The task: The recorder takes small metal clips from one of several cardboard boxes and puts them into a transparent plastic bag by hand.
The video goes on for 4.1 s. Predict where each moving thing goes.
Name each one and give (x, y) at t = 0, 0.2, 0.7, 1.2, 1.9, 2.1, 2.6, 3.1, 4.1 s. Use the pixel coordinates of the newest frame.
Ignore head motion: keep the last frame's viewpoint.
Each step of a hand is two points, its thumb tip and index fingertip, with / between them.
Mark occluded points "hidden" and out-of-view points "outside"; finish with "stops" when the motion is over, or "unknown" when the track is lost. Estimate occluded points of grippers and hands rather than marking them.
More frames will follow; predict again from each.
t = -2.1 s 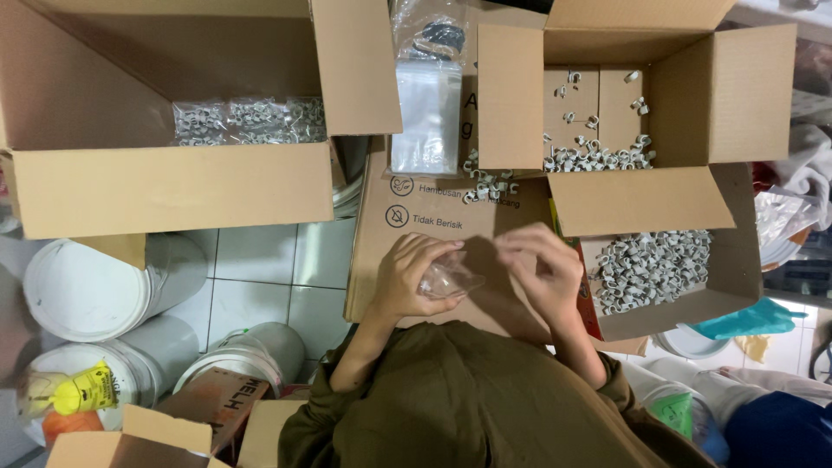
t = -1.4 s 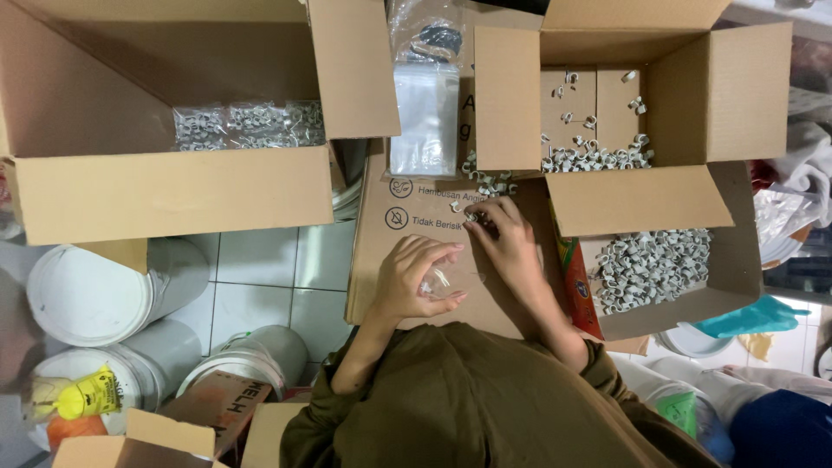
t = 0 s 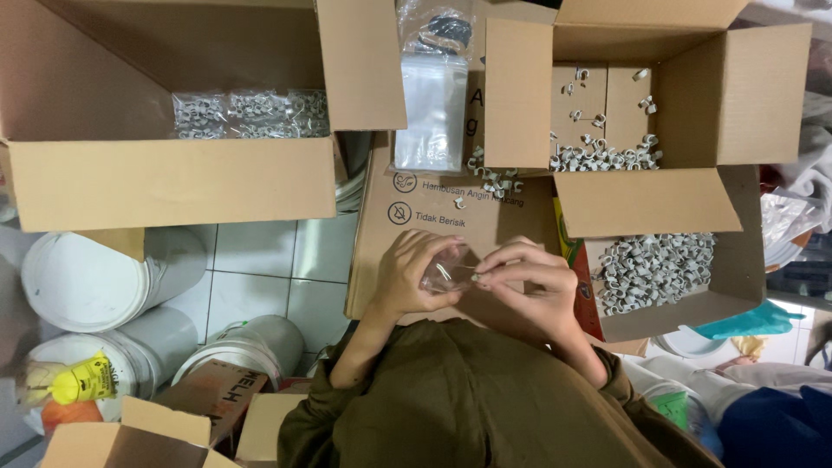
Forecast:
small grey-white clips: hidden hidden hidden (484, 207) (466, 221) (485, 233) (482, 265) (456, 271) hidden
right hand: (486, 285)/(485, 276) (476, 281)/(478, 272) (488, 265)/(485, 248) (471, 213)/(474, 186) (465, 225)/(464, 211) (487, 230)/(483, 222) (487, 275)/(491, 264) (477, 289)/(470, 277) (486, 215)/(503, 194)

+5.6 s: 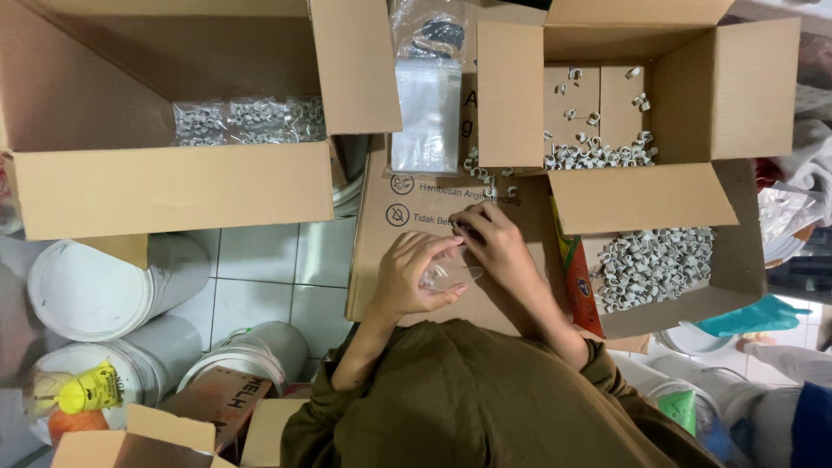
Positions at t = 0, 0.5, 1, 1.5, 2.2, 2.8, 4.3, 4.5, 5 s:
small grey-white clips: (462, 229) (490, 246) (461, 275) (459, 266) hidden hidden hidden hidden hidden
small grey-white clip: hidden hidden hidden hidden (512, 255) (486, 281) hidden hidden hidden
small grey-white clips: hidden hidden hidden hidden hidden hidden (493, 246) (478, 276) hidden
right hand: (462, 233)/(457, 216) (491, 255)/(494, 240) (469, 285)/(469, 271) (474, 275)/(470, 261) (519, 250)/(509, 233) (486, 286)/(496, 273) (490, 252)/(493, 237) (486, 279)/(487, 262) (485, 262)/(479, 247)

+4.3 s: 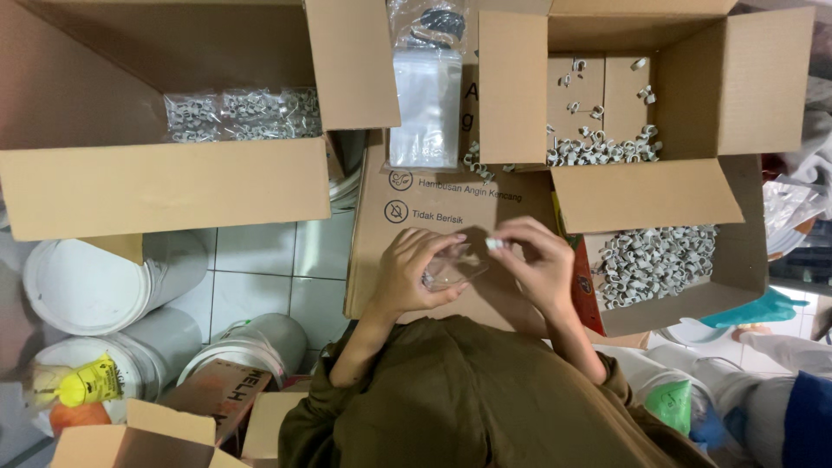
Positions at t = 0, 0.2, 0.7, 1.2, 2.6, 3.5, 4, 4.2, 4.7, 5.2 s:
small grey-white clips: (494, 243) (479, 275) hidden hidden hidden hidden hidden hidden hidden hidden
small grey-white clips: hidden hidden hidden (485, 191) (489, 258) hidden hidden hidden hidden hidden
small grey-white clips: hidden hidden hidden hidden hidden hidden (470, 194) (472, 213) (499, 258) hidden
right hand: (491, 249)/(494, 234) (488, 278)/(488, 261) (487, 260)/(480, 245) (480, 204)/(485, 182) (492, 266)/(497, 252) (473, 209)/(478, 172) (469, 201)/(472, 185) (470, 221)/(475, 205) (494, 262)/(500, 247) (488, 291)/(474, 279)

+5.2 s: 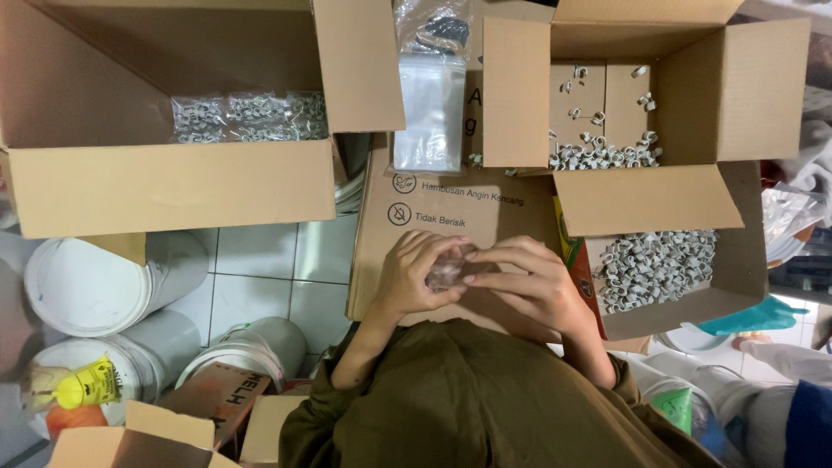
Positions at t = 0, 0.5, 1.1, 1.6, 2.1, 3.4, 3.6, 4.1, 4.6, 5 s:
small clear plastic bag: (447, 269) (453, 268) (459, 269) (449, 265) (446, 243) (452, 242) (449, 238) (456, 238) (446, 238) (447, 239)
small grey-white clip: hidden hidden (492, 227) (476, 277) hidden hidden hidden hidden hidden hidden
left hand: (464, 287)/(464, 242) (467, 273)/(461, 241) (457, 257)/(466, 240) (436, 248)/(447, 233) (420, 239)/(422, 226) (460, 260)/(458, 244) (462, 258)/(459, 240) (462, 258)/(461, 236) (459, 257)/(456, 232) (456, 263)/(453, 227)
right hand: (490, 290)/(477, 278) (476, 202)/(493, 167) (497, 230)/(495, 223) (486, 274)/(483, 271) (447, 277)/(455, 209) (473, 226)/(473, 202) (463, 233)/(472, 190) (498, 211)/(505, 188) (476, 222)/(486, 184) (487, 213)/(492, 191)

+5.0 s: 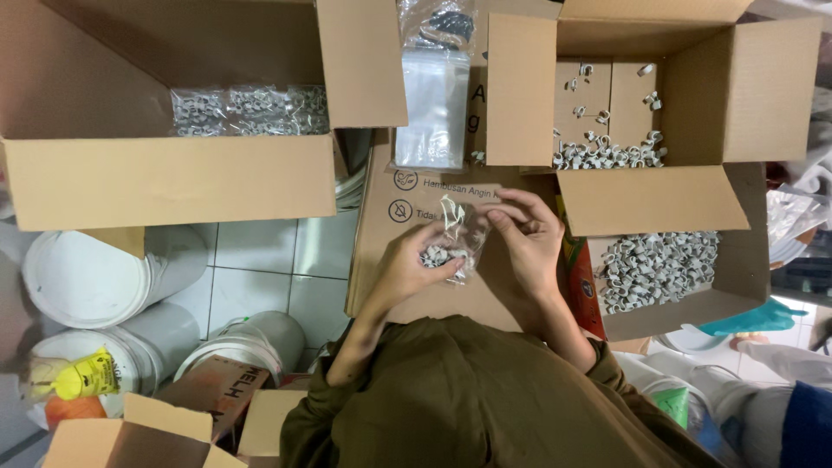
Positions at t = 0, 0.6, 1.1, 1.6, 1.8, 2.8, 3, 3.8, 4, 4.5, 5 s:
small clear plastic bag: (454, 239) (450, 246) (446, 254) (440, 257) (452, 235) (463, 240) (468, 245) (459, 227) stops
left hand: (462, 264)/(460, 227) (462, 255)/(462, 230) (451, 247)/(446, 229) (442, 239)/(434, 228) (457, 251)/(449, 214) (444, 239)/(452, 231) (439, 255)/(451, 246) (443, 245)/(442, 235) (439, 240)/(435, 231) (440, 240)/(435, 231) (440, 239)/(437, 220)
right hand: (495, 214)/(500, 193) (483, 225)/(484, 216) (465, 251)/(463, 247) (459, 259)/(454, 245) (483, 224)/(478, 220) (485, 237)/(482, 229) (495, 248)/(487, 234) (487, 242)/(490, 237) (486, 235)/(490, 234) (488, 229)/(489, 225) (475, 234)/(487, 235)

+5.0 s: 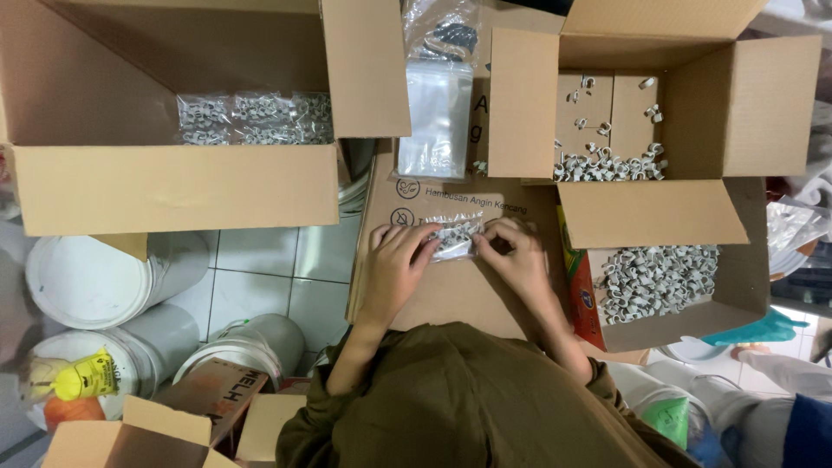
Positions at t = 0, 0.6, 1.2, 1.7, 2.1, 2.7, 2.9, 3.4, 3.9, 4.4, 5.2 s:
small clear plastic bag: (454, 237) (454, 234) (462, 241) (468, 257) (467, 292) (381, 305) (300, 302) (148, 233) (149, 73) (189, 47) (219, 117)
left hand: (440, 245)/(437, 226) (449, 257)/(458, 234) (455, 255)/(456, 230) (454, 272)/(450, 249) (455, 302)/(450, 277) (365, 328)/(366, 303) (284, 320)/(290, 291) (123, 250)/(141, 209) (93, 113)/(80, 28) (133, 159)/(144, 134) (155, 164)/(172, 130)
right hand: (476, 240)/(487, 240) (478, 240)/(473, 221) (467, 255)/(462, 227) (481, 262)/(478, 238) (475, 318)/(468, 271) (390, 327)/(386, 282) (306, 323)/(305, 252) (177, 247)/(161, 194) (175, 83)/(165, 61) (208, 50)/(193, 25) (236, 130)/(211, 107)

